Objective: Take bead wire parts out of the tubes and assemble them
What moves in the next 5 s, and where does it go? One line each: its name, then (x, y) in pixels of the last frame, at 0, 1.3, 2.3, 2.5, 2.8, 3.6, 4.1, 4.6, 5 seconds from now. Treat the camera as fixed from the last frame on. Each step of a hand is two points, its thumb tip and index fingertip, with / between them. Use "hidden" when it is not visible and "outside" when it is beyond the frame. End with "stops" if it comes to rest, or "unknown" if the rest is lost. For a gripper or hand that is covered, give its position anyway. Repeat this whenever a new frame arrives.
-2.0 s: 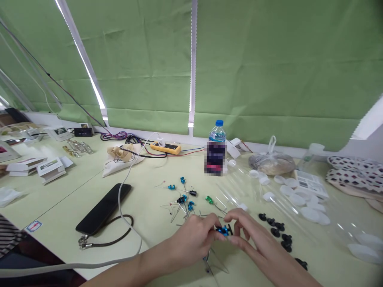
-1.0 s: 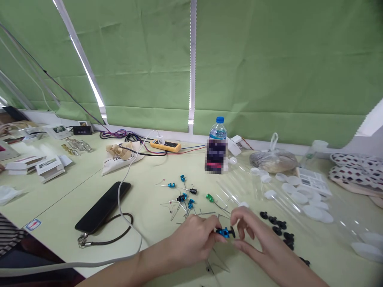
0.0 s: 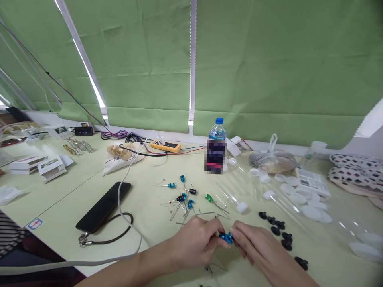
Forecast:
blue metal fitting with bead wire: (227, 238) (223, 232) (225, 238) (218, 237) (202, 200) hidden hidden (192, 196) (192, 196)
black thumb screw: (234, 239) (232, 231) hidden hidden hidden (271, 232) stops
blue metal fitting with bead wire: hidden hidden hidden hidden (201, 233) (201, 233) (211, 213) (219, 230) (228, 236)
black thumb screw: hidden hidden hidden hidden (197, 229) (197, 229) (205, 208) (226, 232) (228, 231)
left hand: (219, 237)/(223, 237) (219, 233)/(220, 233) (226, 238)/(220, 247) (217, 228)/(216, 247) (204, 206)/(204, 206) (193, 198)/(206, 197) (207, 202)/(216, 201) (223, 234)/(224, 224) (222, 235)/(224, 238)
right hand: (234, 229)/(239, 245) (233, 229)/(232, 229) (231, 231)/(232, 246) (247, 255)/(227, 237) (255, 213)/(249, 213) (226, 251)/(221, 254) (225, 224)/(230, 239) (231, 226)/(233, 251) (230, 225)/(241, 250)

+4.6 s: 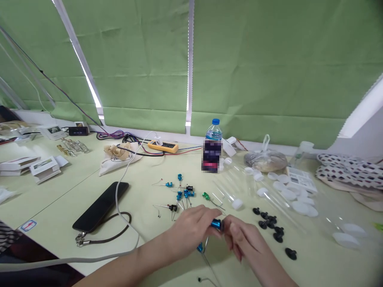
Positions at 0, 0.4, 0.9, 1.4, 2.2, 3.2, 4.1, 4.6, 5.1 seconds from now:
blue metal fitting with bead wire: (216, 224) (224, 230) (221, 226) (220, 221) (221, 227) (219, 223) (219, 224) (219, 223) (221, 226)
left hand: (219, 228)/(220, 219) (219, 229)/(220, 232) (217, 226)/(220, 228) (214, 225)/(218, 225) (215, 227)/(217, 227) (214, 225)/(215, 225) (214, 226)/(215, 226) stops
right hand: (227, 220)/(229, 243) (226, 219)/(236, 242) (227, 223)/(230, 239) (228, 228)/(227, 218) (228, 226)/(229, 230) (230, 225)/(230, 219) (231, 224)/(231, 225) (230, 229)/(229, 211) (229, 223)/(231, 236)

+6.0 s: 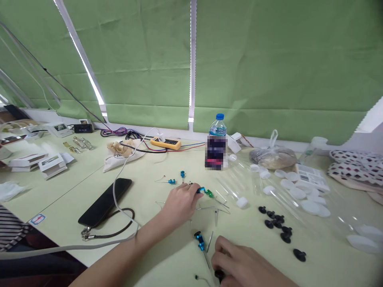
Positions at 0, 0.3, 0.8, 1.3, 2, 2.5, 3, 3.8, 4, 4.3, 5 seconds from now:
blue metal fitting with bead wire: (201, 191) (176, 181) (171, 184) (165, 187) stops
black thumb screw: (219, 275) (231, 277) (260, 279) hidden hidden hidden hidden hidden hidden hidden hidden
blue metal fitting with bead wire: (200, 242) (200, 242) (200, 242) (203, 247) (227, 249) (232, 240) (231, 237) (229, 234) (232, 242) (231, 239) (229, 236)
black thumb screw: (197, 235) (197, 235) (197, 235) (212, 241) (237, 252) (236, 243) (234, 235) (234, 233) (237, 242) (237, 240) (235, 235)
left hand: (198, 193)/(198, 193) (175, 183)/(175, 186) (180, 191)/(176, 191) (207, 253)/(206, 249) (236, 268)/(227, 244) (233, 243)/(224, 258) (231, 234)/(224, 258) (227, 227)/(217, 252) (228, 230)/(218, 255) (228, 229)/(218, 253) (227, 226)/(217, 253)
right hand: (227, 279)/(217, 279) (237, 268)/(235, 276) outside/(254, 267) (259, 225)/(254, 226) (228, 233)/(228, 257) (234, 233)/(237, 253) (230, 235)/(230, 239) (233, 239)/(232, 228) (236, 232)/(239, 249) (233, 233)/(234, 245) (234, 237)/(233, 237)

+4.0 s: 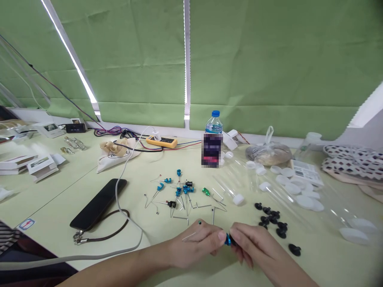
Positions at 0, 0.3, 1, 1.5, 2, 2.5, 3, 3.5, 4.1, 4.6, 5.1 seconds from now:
blue metal fitting with bead wire: (228, 240) (227, 238) (225, 234) (227, 237) (224, 233) (225, 236) (225, 237) (211, 209) (210, 220) (196, 196) (208, 213)
black thumb screw: (233, 241) (233, 238) (231, 233) (232, 238) (231, 231) (233, 235) (232, 238) (257, 208) (257, 212) (257, 216) (257, 216)
left hand: (224, 229)/(214, 254) (224, 228)/(214, 252) (222, 225)/(213, 252) (224, 228)/(214, 253) (223, 225)/(213, 251) (223, 225)/(213, 252) (224, 226)/(212, 249) (212, 205)/(209, 223) (213, 208)/(214, 226) (197, 183)/(200, 198) (209, 214)/(213, 222)
right hand: (232, 230)/(235, 248) (229, 231)/(230, 243) (230, 235)/(229, 235) (231, 231)/(233, 246) (229, 243)/(228, 221) (230, 230)/(229, 231) (229, 226)/(231, 247) (250, 206)/(249, 210) (237, 220)/(233, 224) (225, 216)/(217, 211) (281, 187)/(277, 186)

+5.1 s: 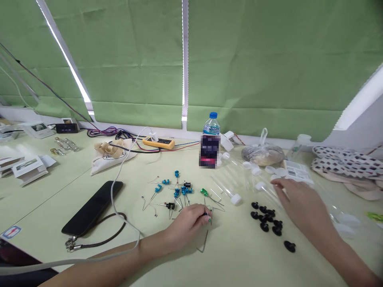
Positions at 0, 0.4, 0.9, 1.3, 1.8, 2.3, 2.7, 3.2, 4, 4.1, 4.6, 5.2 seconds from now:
blue metal fitting with bead wire: (206, 214) (199, 211) (200, 215) (200, 213) (200, 214) (199, 211) (199, 210) (204, 211) (203, 214) (205, 214) (206, 211) (208, 219)
round white plastic cap: hidden hidden hidden hidden (274, 193) (218, 242) stops
silver hex key: (218, 208) (218, 208) (218, 208) (218, 208) (218, 208) (218, 208) (217, 208) (218, 211) (219, 216) (218, 218) (219, 214) (219, 220)
left hand: (208, 215)/(213, 223) (202, 210)/(207, 218) (204, 218)/(208, 223) (208, 219)/(206, 219) (206, 220)/(204, 214) (199, 214)/(202, 213) (197, 211)/(202, 211) (209, 218)/(208, 212) (214, 224)/(204, 213) (214, 225)/(210, 214) (209, 212)/(214, 211) (216, 229)/(206, 217)
right hand: (276, 186)/(272, 185) (273, 187)/(268, 185) (292, 183)/(288, 178) (289, 186)/(288, 184) (267, 192)/(264, 196) (234, 221)/(224, 220) (227, 213)/(217, 210) (228, 197)/(220, 197) (226, 223)/(224, 226) (226, 224)/(220, 225) (228, 221)/(221, 221) (227, 226)/(225, 230)

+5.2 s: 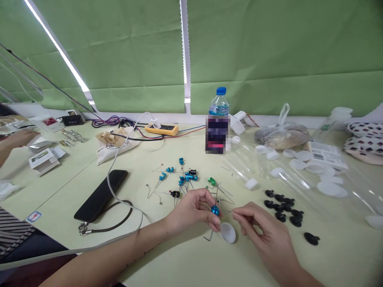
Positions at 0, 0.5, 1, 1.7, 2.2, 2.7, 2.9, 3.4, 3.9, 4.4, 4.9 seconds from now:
blue metal fitting with bead wire: (215, 210) (215, 209) (215, 208) (214, 210) (215, 213) (214, 224) (215, 225) (216, 226) (216, 230) stops
silver hex key: (227, 211) (228, 210) (227, 211) (225, 213) (227, 217) (230, 221) (232, 220) (229, 222) (231, 227) (238, 231) (236, 229)
left hand: (225, 222)/(213, 207) (224, 220)/(220, 210) (223, 218)/(220, 210) (225, 222)/(226, 209) (223, 220)/(228, 220) (224, 213)/(221, 230) (221, 219)/(223, 221) (223, 217)/(223, 230) (225, 219)/(225, 234) (221, 227)/(225, 225) (219, 231)/(225, 224)
right hand: (237, 217)/(235, 221) (237, 217)/(236, 222) (237, 218)/(235, 224) (236, 223)/(233, 227) (232, 222)/(233, 233) (245, 231)/(233, 215) (241, 209)/(238, 232) (242, 230)/(234, 228) (241, 233)/(230, 221) (234, 221)/(242, 247) (238, 210)/(247, 252)

